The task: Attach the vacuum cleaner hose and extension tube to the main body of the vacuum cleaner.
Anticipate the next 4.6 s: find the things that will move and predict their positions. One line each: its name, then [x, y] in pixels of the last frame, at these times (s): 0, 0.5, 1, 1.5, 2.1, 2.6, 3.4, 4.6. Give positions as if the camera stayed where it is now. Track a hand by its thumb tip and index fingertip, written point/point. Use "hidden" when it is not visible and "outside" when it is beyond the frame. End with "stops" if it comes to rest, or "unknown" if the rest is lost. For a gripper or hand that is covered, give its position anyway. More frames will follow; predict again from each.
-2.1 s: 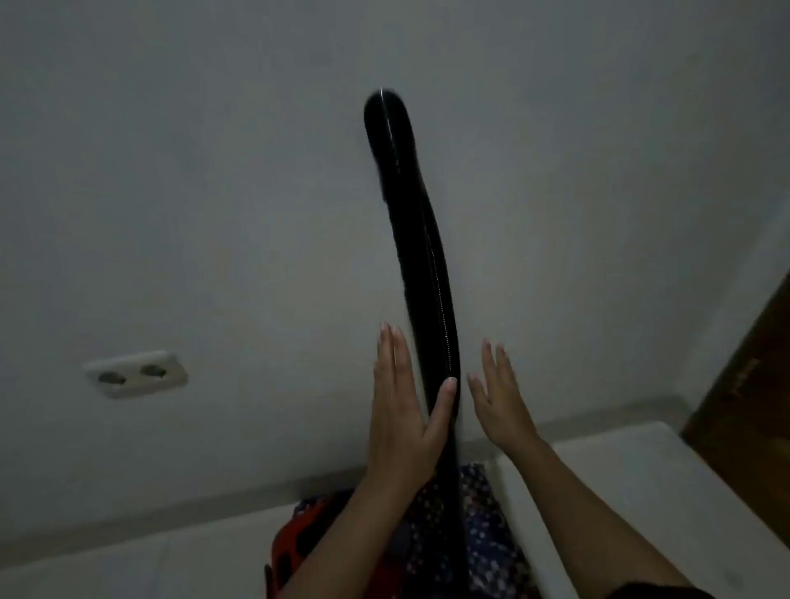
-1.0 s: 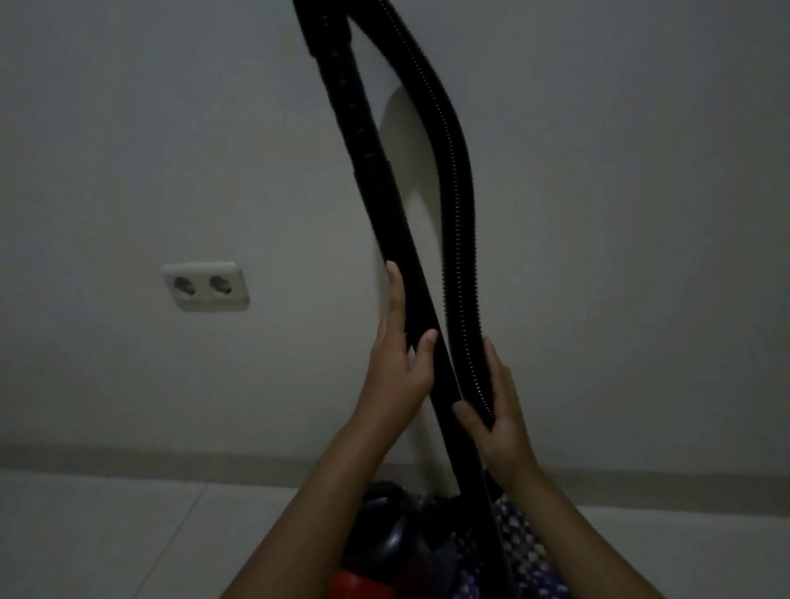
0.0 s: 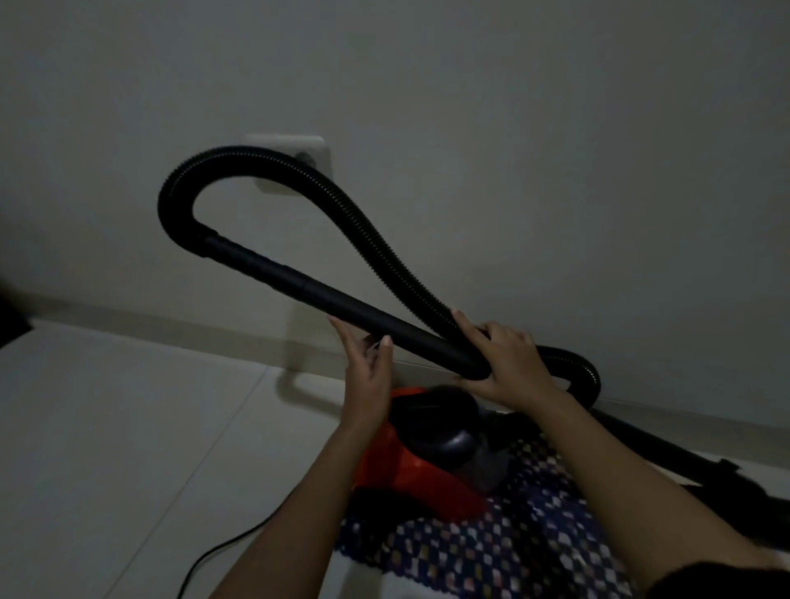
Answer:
red and black vacuum cleaner body: [426, 455] [431, 461] [282, 440] outside outside outside [39, 423] [61, 423]
black vacuum tube with hose and floor nozzle: [432, 348] [447, 352] [183, 7] outside outside outside outside outside
left hand: [391, 341]/[338, 312] [437, 413]/[447, 384] [253, 308]/[284, 272] outside outside outside [21, 389]/[53, 365] [11, 388]/[28, 386]
right hand: [450, 379]/[465, 302] [462, 379]/[466, 307] [256, 158]/[265, 62] outside outside outside [23, 330]/[13, 269] [41, 337]/[66, 289]

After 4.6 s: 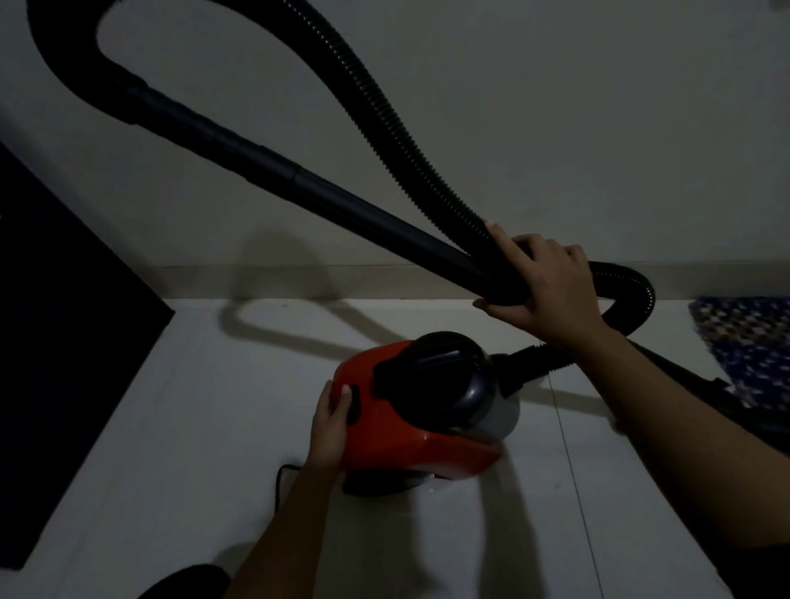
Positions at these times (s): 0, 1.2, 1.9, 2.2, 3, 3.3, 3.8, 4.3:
black vacuum tube with hose and floor nozzle: [463, 270] [513, 277] [598, 333] [636, 339] [666, 407] [707, 430] outside outside
left hand: [349, 384]/[333, 379] [453, 305]/[434, 267] [563, 325]/[603, 288] [597, 330]/[635, 294] [656, 421]/[660, 399] [726, 457]/[709, 418] outside outside
right hand: [478, 298]/[493, 218] [539, 321]/[558, 231] [633, 373]/[671, 268] [644, 369]/[733, 267] [730, 402]/[759, 426] [753, 408]/outside outside outside

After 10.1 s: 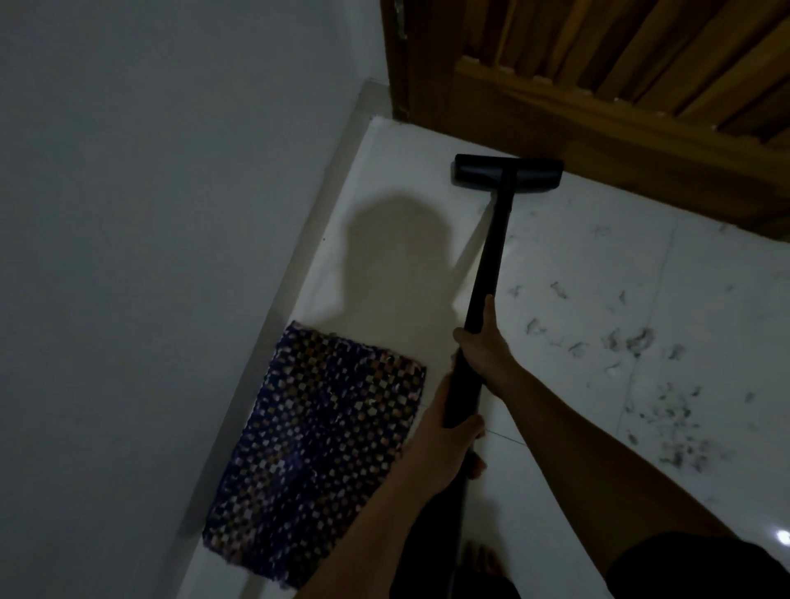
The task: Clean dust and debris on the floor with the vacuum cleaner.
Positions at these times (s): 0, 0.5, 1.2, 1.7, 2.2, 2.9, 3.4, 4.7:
black vacuum tube with hose and floor nozzle: [464, 389] [530, 407] [471, 401] [473, 426] [496, 500] outside outside outside
left hand: [483, 420]/[472, 365] [550, 444]/[544, 388] [490, 431]/[493, 383] [491, 464]/[492, 418] [522, 561]/[518, 508] outside outside outside
right hand: [455, 333]/[488, 294] [523, 349]/[561, 316] [466, 343]/[500, 308] [465, 368]/[500, 330] [484, 433]/[519, 388] [462, 537]/[506, 485] outside outside

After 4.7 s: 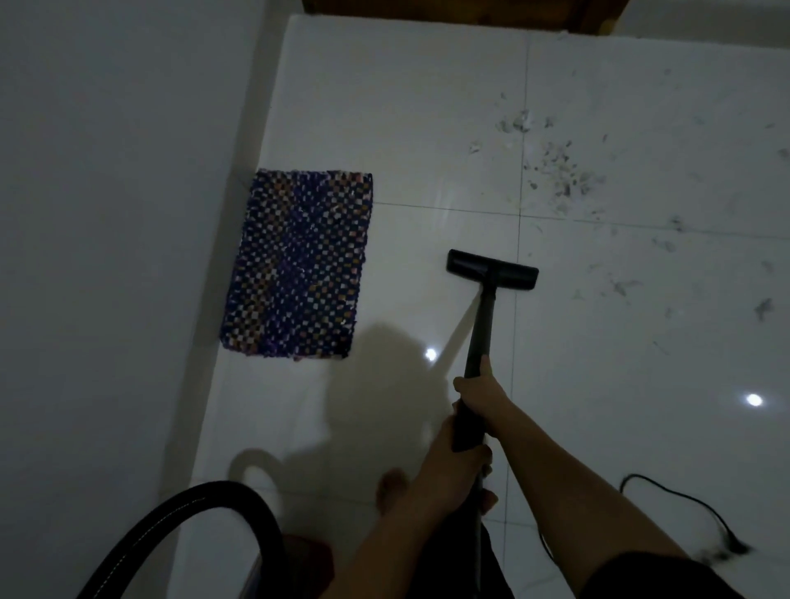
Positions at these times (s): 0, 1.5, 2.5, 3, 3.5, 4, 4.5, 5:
black vacuum tube with hose and floor nozzle: [469, 422] [493, 174] [557, 94] [579, 75] [625, 77] [609, 96] [603, 134] [602, 188]
left hand: [489, 459]/[494, 431] [510, 165]/[501, 159] [579, 79]/[572, 75] [600, 61]/[591, 57] [649, 62]/[634, 63] [637, 80]/[628, 75] [632, 121]/[621, 113] [636, 181]/[622, 166]
right hand: [456, 383]/[484, 351] [476, 156]/[497, 135] [540, 76]/[556, 60] [564, 53]/[580, 38] [613, 52]/[632, 40] [594, 77]/[614, 66] [586, 113]/[606, 99] [578, 166]/[596, 148]

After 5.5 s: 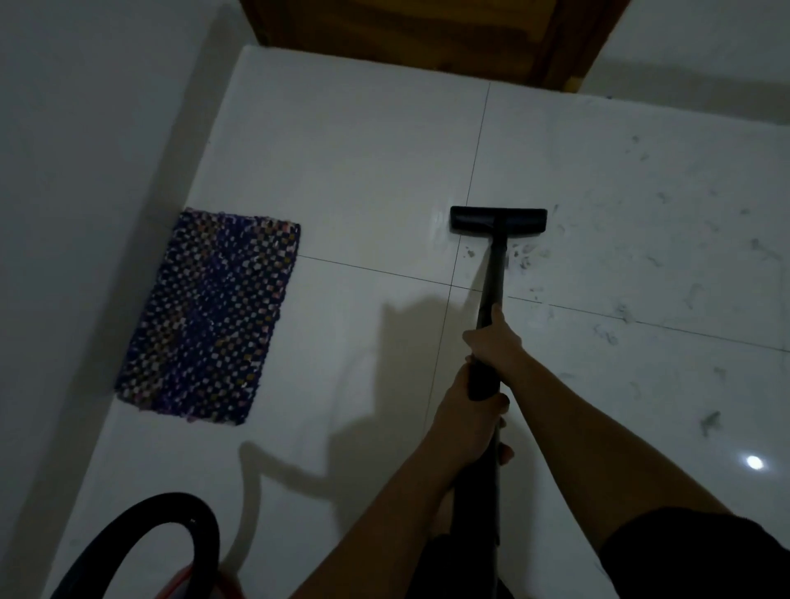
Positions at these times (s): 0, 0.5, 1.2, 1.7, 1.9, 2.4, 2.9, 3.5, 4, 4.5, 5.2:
black vacuum tube with hose and floor nozzle: [484, 377] [480, 413] [508, 476] [483, 432] [478, 401] [500, 441] [539, 563] outside outside outside outside
left hand: [505, 401]/[497, 360] [501, 443]/[493, 397] [545, 521]/[540, 474] [507, 460]/[503, 419] [497, 423]/[488, 384] [526, 471]/[512, 421] outside/[557, 553] outside outside outside outside
right hand: [469, 336]/[499, 300] [468, 364]/[499, 329] [488, 415]/[517, 371] [469, 382]/[498, 346] [464, 354]/[495, 321] [484, 384]/[514, 346] [513, 490]/[536, 435] [530, 568]/[561, 508] outside outside outside

